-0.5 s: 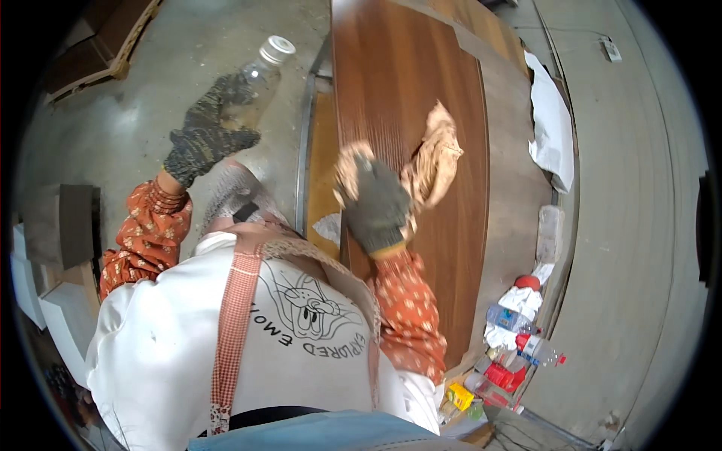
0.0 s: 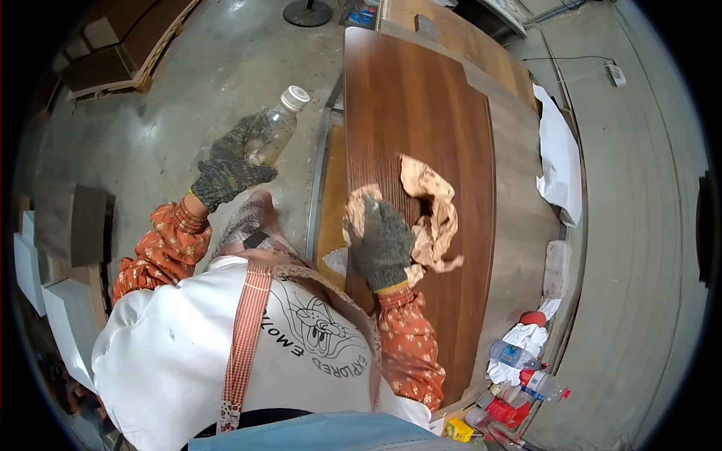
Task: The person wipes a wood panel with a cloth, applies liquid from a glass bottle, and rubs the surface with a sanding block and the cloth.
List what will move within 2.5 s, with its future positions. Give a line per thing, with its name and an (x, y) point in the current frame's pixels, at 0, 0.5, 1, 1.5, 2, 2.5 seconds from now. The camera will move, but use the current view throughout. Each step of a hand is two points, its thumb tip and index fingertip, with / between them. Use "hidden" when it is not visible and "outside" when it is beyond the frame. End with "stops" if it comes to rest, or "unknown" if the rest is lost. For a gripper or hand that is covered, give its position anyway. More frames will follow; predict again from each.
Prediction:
clear bottle with white cap: (274, 129) (247, 126) (266, 137) (254, 135) (222, 124) (248, 127)
peach cloth: (415, 216) (476, 255) (424, 203) (491, 259) (439, 139) (439, 143)
left hand: (276, 174)/(260, 115) (253, 166)/(235, 115) (265, 178)/(252, 122) (254, 172)/(238, 120) (233, 157)/(207, 116) (252, 156)/(235, 109)
right hand: (353, 227)/(372, 203) (456, 229)/(450, 221) (366, 218)/(385, 197) (468, 237)/(476, 232) (377, 111)/(390, 101) (377, 129)/(384, 120)

